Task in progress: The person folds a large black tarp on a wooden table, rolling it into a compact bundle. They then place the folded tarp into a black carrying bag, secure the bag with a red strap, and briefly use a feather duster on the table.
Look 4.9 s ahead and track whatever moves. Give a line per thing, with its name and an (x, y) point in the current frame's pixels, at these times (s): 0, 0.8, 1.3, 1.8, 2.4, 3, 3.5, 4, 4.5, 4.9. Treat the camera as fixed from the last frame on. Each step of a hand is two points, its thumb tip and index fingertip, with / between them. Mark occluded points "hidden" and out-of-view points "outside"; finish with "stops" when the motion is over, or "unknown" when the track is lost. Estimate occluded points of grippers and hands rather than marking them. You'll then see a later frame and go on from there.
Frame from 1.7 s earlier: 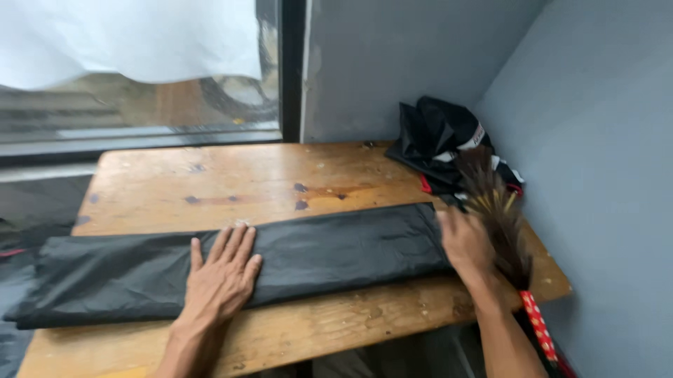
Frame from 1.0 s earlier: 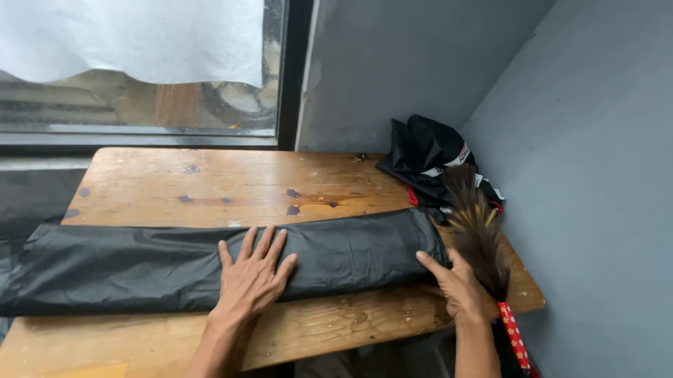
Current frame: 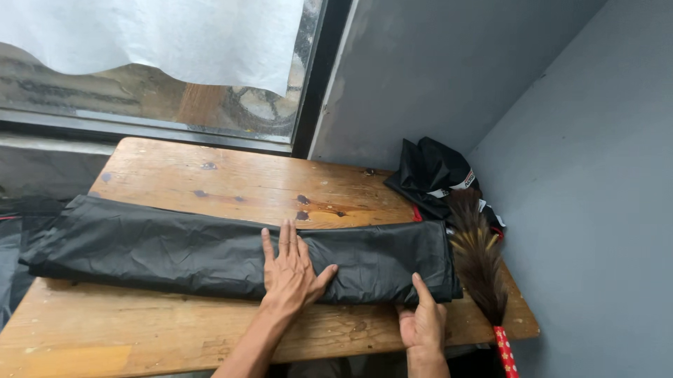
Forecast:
black tarp: (244, 257) (245, 261) (246, 262) (239, 260) (215, 258) (216, 253) (203, 252) (214, 264) (225, 272) (225, 277)
left hand: (338, 266)/(300, 231) (347, 276)/(329, 241) (375, 282)/(363, 247) (380, 287)/(378, 243) (289, 211)/(324, 210) (325, 216)/(311, 204) (325, 252)/(328, 231) (327, 262)/(336, 238) (359, 289)/(358, 252) (358, 287)/(348, 258)
right hand: (415, 273)/(420, 276) (409, 284)/(414, 286) (421, 272)/(429, 274) (400, 264)/(416, 261) (319, 301)/(320, 252) (318, 306)/(316, 262) (342, 288)/(339, 264) (341, 268)/(351, 241) (336, 288)/(347, 250) (379, 291)/(398, 287)

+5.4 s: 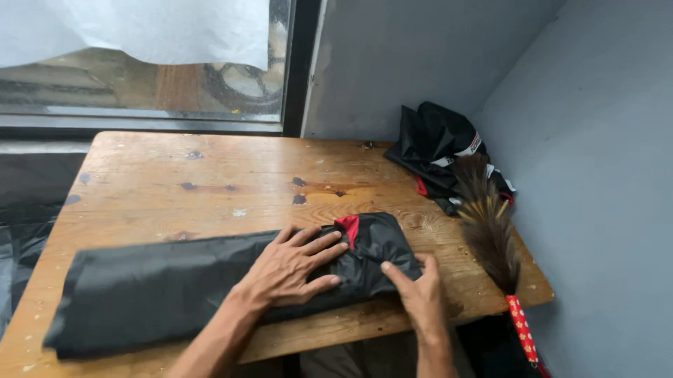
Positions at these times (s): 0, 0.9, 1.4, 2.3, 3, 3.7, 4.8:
black tarp: (226, 283) (286, 278) (251, 260) (263, 267) (254, 264) (259, 271) (290, 294)
left hand: (338, 281)/(346, 245) (341, 251)/(332, 205) (347, 253)/(340, 257) (293, 233)/(285, 228) (274, 201)/(278, 201) (268, 246)/(255, 242) (301, 245)/(287, 216)
right hand: (387, 265)/(410, 258) (397, 258)/(436, 245) (354, 265)/(378, 237) (361, 256)/(378, 227) (307, 297)/(277, 266) (319, 274)/(323, 237) (305, 253)/(323, 219)

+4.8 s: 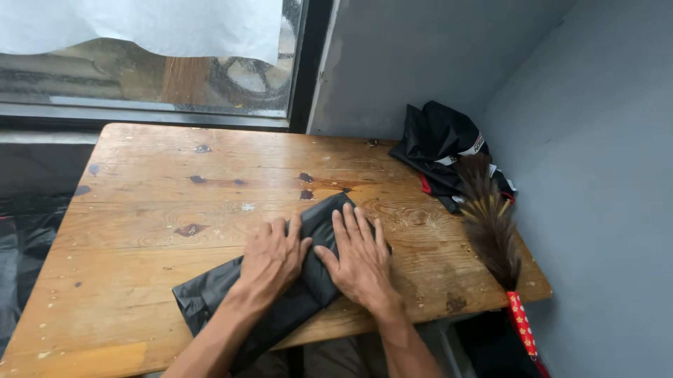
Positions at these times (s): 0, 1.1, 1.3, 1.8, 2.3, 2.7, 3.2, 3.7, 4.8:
black tarp: (300, 289) (330, 281) (333, 288) (334, 267) (342, 271) (343, 271) (347, 274) (341, 251) (307, 285)
left hand: (310, 240)/(297, 212) (317, 268)/(292, 249) (321, 283)/(321, 278) (320, 302)/(322, 272) (327, 254)/(322, 266) (335, 229)/(321, 204) (345, 228)/(325, 213) (366, 305)/(365, 301) (391, 356)/(367, 356)
right hand: (316, 248)/(333, 215) (359, 336)/(335, 323) (363, 326)/(346, 316) (356, 268)/(360, 255) (361, 243)/(365, 233) (364, 238)/(378, 228) (369, 230)/(366, 221) (384, 258)/(375, 244) (306, 275)/(316, 237)

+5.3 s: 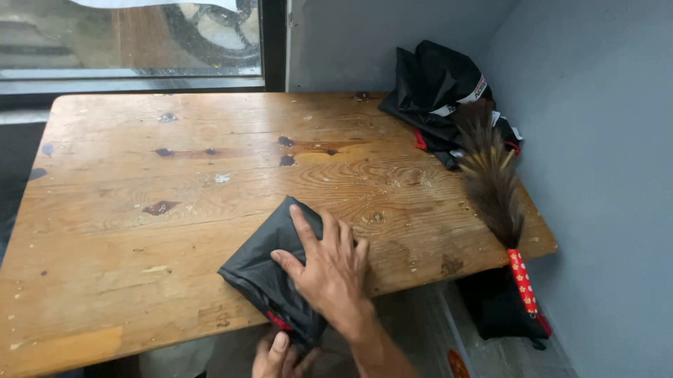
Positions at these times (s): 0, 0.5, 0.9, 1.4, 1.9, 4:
black tarp: (279, 275) (274, 282) (261, 240) (289, 242) (295, 242) (298, 238)
left hand: (282, 337)/(281, 321) (283, 318)/(303, 340) (257, 291)/(232, 268) (244, 201)/(238, 172) (316, 226)/(304, 183) (321, 234)/(271, 212)
right hand: (276, 254)/(293, 208) (275, 268)/(284, 219) (245, 239)/(254, 199) (255, 238)/(265, 191) (324, 192)/(319, 170) (271, 179)/(248, 174)

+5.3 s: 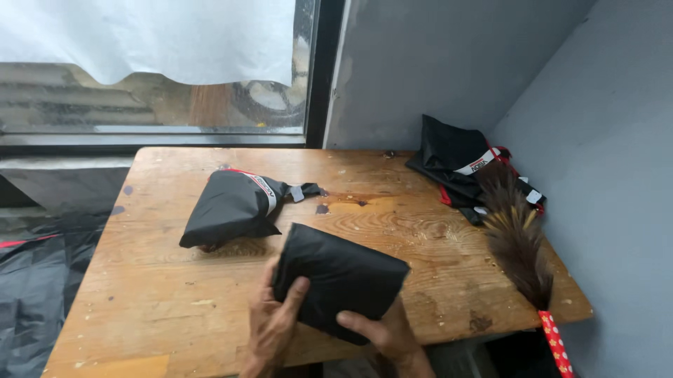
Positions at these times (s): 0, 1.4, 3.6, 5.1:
black tarp: (339, 281) (348, 282) (381, 311) hidden
black carrying bag with red trim: (233, 210) (233, 210) (233, 210) (289, 312)
left hand: (305, 278)/(297, 259) (281, 278)/(294, 259) (352, 256)/(308, 218) (253, 360)/(264, 343)
right hand: (341, 315)/(358, 266) (368, 317)/(382, 266) (397, 329)/(375, 288) unknown

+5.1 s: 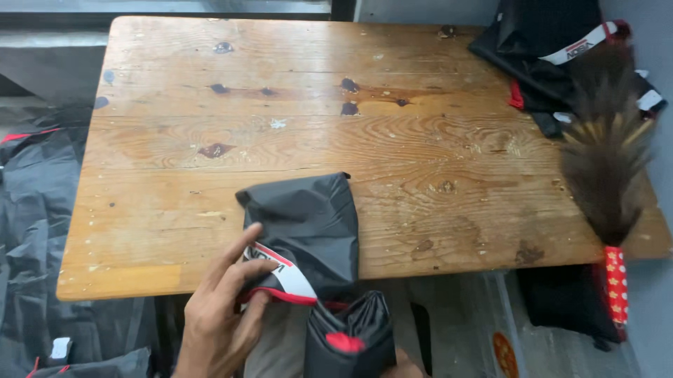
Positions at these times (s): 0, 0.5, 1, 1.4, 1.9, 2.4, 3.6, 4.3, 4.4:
black tarp: hidden hidden (400, 314) (386, 302) (390, 263) (384, 266) (365, 240) stops
black carrying bag with red trim: (303, 233) (365, 244) (349, 221) (373, 194) (374, 172) (361, 179) (360, 161) (372, 158) (371, 158)
left hand: (261, 285)/(272, 268) (320, 299)/(330, 270) (334, 326)/(349, 292) (336, 287)/(327, 265) (364, 272)/(349, 250) (323, 261)/(295, 234) (336, 233)/(340, 219) (341, 239)/(337, 215) (338, 232)/(336, 217)

